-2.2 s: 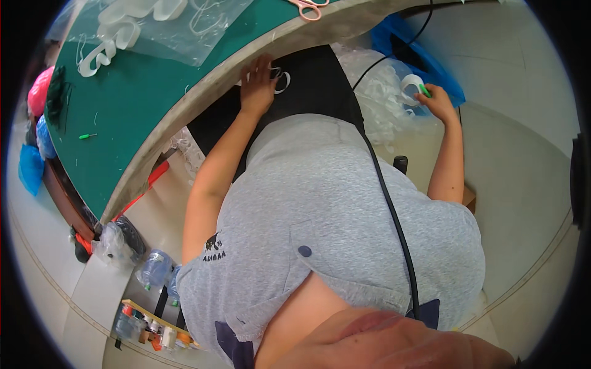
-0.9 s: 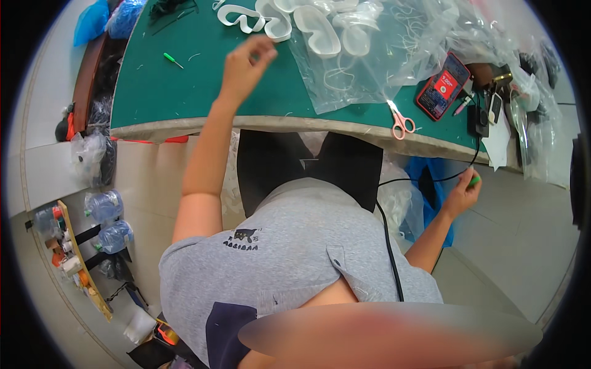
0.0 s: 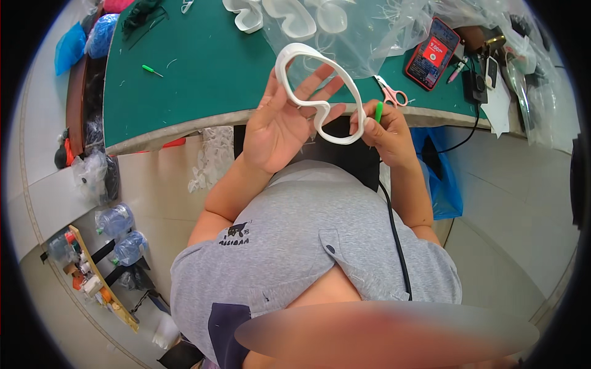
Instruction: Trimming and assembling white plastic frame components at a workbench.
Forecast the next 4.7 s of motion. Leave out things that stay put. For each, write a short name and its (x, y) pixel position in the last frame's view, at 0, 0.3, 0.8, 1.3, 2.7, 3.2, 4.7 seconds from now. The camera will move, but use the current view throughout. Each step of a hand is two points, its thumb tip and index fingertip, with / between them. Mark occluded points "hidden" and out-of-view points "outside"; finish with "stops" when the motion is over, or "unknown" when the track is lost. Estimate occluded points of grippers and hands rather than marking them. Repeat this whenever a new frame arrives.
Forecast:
green-handled trimming tool: (379, 113) (389, 111) (396, 115) (425, 153) (345, 130) (323, 121) (300, 135)
white goggle frame: (319, 94) (334, 98) (340, 101) (397, 147) hidden hidden hidden
white goggle frame: (245, 14) (245, 14) (245, 14) (245, 14) (296, 90) (301, 92) (293, 133)
left hand: (279, 82)/(294, 50) (300, 91)/(306, 56) (303, 95)/(317, 65) (310, 121)/(316, 121) (277, 95)/(284, 88) (297, 104)/(293, 105) (265, 106)/(292, 102)
right hand: (365, 121)/(356, 121) (380, 114)/(370, 119) (383, 111)/(372, 119) (417, 158)/(414, 153) (334, 129)/(337, 114) (325, 114)/(322, 95) (308, 126)/(291, 109)

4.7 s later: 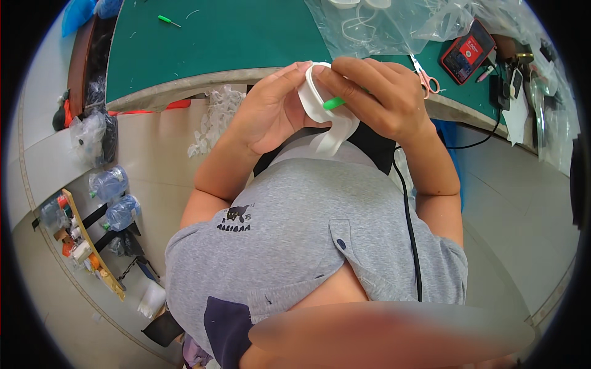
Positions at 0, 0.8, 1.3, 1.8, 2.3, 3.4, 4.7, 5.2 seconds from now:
green-handled trimming tool: (333, 103) (394, 97) (383, 78) (391, 83) (372, 106) (454, 79) (377, 107) (367, 129)
white goggle frame: (325, 100) (298, 73) (282, 69) (310, 70) (316, 62) (326, 95) (336, 87) (326, 118)
left hand: (294, 64)/(326, 66) (261, 42)/(303, 39) (243, 42)/(283, 35) (274, 51)/(305, 42) (291, 56)/(304, 48) (265, 61)/(325, 91) (310, 73)/(332, 77) (321, 70)/(356, 98)
right hand: (342, 95)/(329, 71) (382, 78)/(383, 70) (362, 79)/(363, 77) (402, 60)/(392, 79) (335, 93)/(335, 79) (419, 61)/(405, 47) (357, 73)/(365, 70) (349, 103)/(349, 92)

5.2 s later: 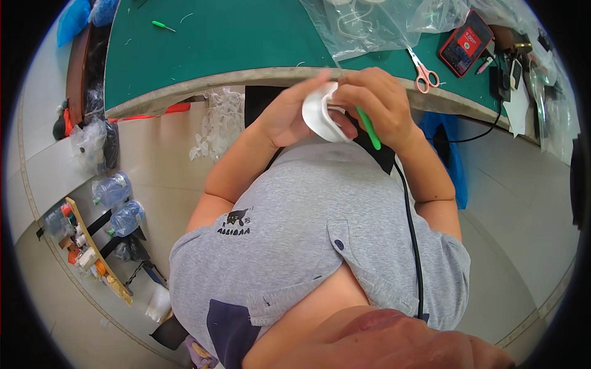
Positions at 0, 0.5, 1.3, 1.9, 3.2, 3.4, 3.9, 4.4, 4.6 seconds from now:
green-handled trimming tool: (366, 123) (370, 138) (464, 163) (433, 189) (360, 100) (434, 82) (506, 151) (394, 112) (388, 98)
white goggle frame: (324, 113) (286, 74) (440, 115) (427, 176) hidden hidden hidden hidden hidden
white goggle frame: hidden hidden hidden outside (319, 56) (264, 38) (196, 61) (223, 52) (261, 47)
thin white plastic strip: hidden hidden hidden hidden hidden (370, 33) (382, 50) (363, 94) (349, 91)
left hand: (318, 67)/(353, 93) (278, 47)/(298, 54) (323, 20)/(318, 13) outside (311, 69)/(297, 70) (226, 61)/(229, 55) (159, 76)/(161, 56) (194, 64)/(196, 46) (236, 59)/(239, 42)
right hand: (346, 98)/(346, 87) (343, 131)/(342, 120) (441, 141)/(455, 145) (431, 187)/(434, 184) (345, 74)/(343, 60) (426, 46)/(427, 37) (530, 126)/(530, 113) (377, 94)/(367, 83) (356, 84)/(348, 68)

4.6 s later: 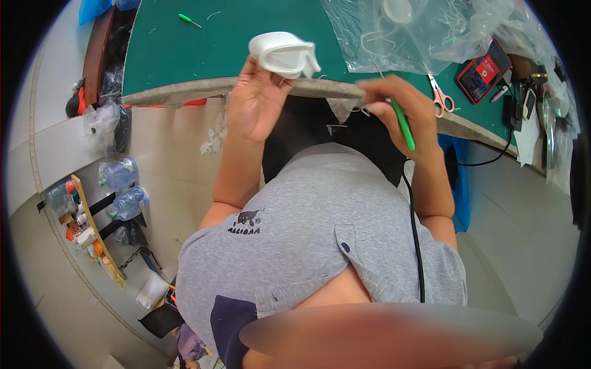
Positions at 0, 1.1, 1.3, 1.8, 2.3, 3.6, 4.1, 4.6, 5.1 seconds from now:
green-handled trimming tool: (401, 120) (512, 109) (461, 111) (520, 153) (416, 98) (443, 114) (420, 138) (401, 129) (399, 130)
pink scissors: (440, 97) (440, 97) (440, 97) (440, 97) (440, 97) (437, 96) (401, 117) (380, 106) (379, 106)
white goggle frame: (284, 55) (334, 97) (360, 111) (314, 84) (301, 52) (319, 77) stops
translucent plastic membrane: hidden (434, 61) (371, 80) (485, 91) hidden hidden hidden hidden hidden
left hand: (259, 65)/(263, 47) (240, 74)/(297, 86) (334, 83)/(369, 103) (284, 60)/(307, 62) (240, 58)/(272, 15) (357, 99)/(322, 37) (351, 95)/(317, 37) stops
right hand: (372, 104)/(366, 87) (495, 74)/(491, 56) (435, 88)/(421, 66) (503, 123)/(498, 111) (385, 88)/(378, 85) (445, 112)/(446, 96) (408, 133)/(413, 111) (387, 123)/(393, 102) (386, 123)/(391, 102)

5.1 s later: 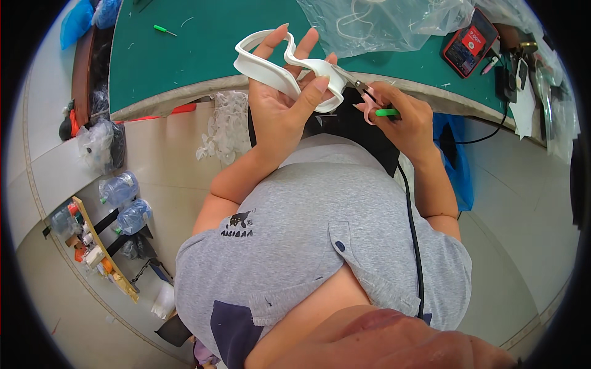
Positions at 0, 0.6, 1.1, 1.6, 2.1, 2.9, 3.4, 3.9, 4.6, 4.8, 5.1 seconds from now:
green-handled trimming tool: (386, 113) (386, 114) (382, 114) (431, 104) (432, 67) (468, 175) (426, 193) (432, 178) (409, 112) (355, 86) (343, 34)
pink scissors: (362, 90) (362, 91) (359, 92) (423, 85) (406, 63) (398, 58) stops
white goggle frame: (289, 70) (289, 71) (288, 73) (295, 70) (312, 71) (461, 177) hidden hidden hidden hidden hidden
white goggle frame: hidden hidden hidden hidden hidden hidden outside outside outside (281, 23) (293, 49)
right hand: (371, 107)/(373, 85) (370, 108)/(372, 86) (368, 108)/(370, 86) (419, 95)/(426, 80) (416, 63)/(423, 51) (460, 176)/(463, 179) (419, 190)/(422, 196) (424, 175)/(425, 182) (390, 119)/(374, 127) (341, 91)/(332, 98) (318, 41)/(316, 28)

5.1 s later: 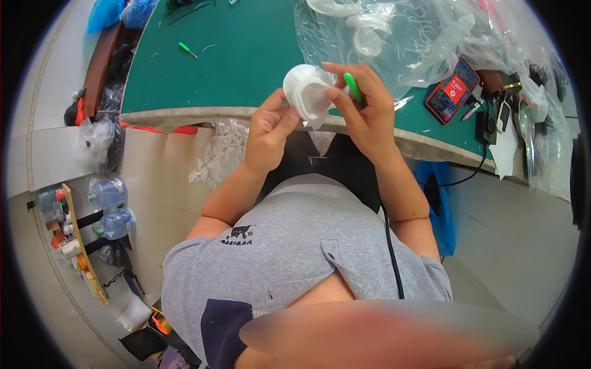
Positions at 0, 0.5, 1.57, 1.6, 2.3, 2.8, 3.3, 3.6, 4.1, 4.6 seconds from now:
green-handled trimming tool: (352, 87) (344, 149) (466, 128) (471, 130) (481, 111) (483, 120) (473, 132) (479, 118) (482, 122) (470, 135)
white goggle frame: (309, 93) (238, 86) (186, 81) (186, 82) (210, 88) (213, 84) (216, 77) stops
left hand: (291, 102)/(298, 82) (196, 84)/(211, 76) (154, 96)/(162, 82) (153, 96)/(162, 82) (172, 89)/(184, 79) (175, 86)/(188, 75) (178, 80)/(191, 70) (178, 78)/(192, 69) unknown
right hand: (331, 90)/(332, 78) (350, 145)/(341, 138) (465, 121)/(465, 115) (470, 124)/(470, 119) (484, 98)/(485, 94) (487, 105)/(489, 101) (481, 114)/(481, 112) (484, 104)/(485, 100) (487, 107)/(488, 102) (474, 118)/(475, 112)

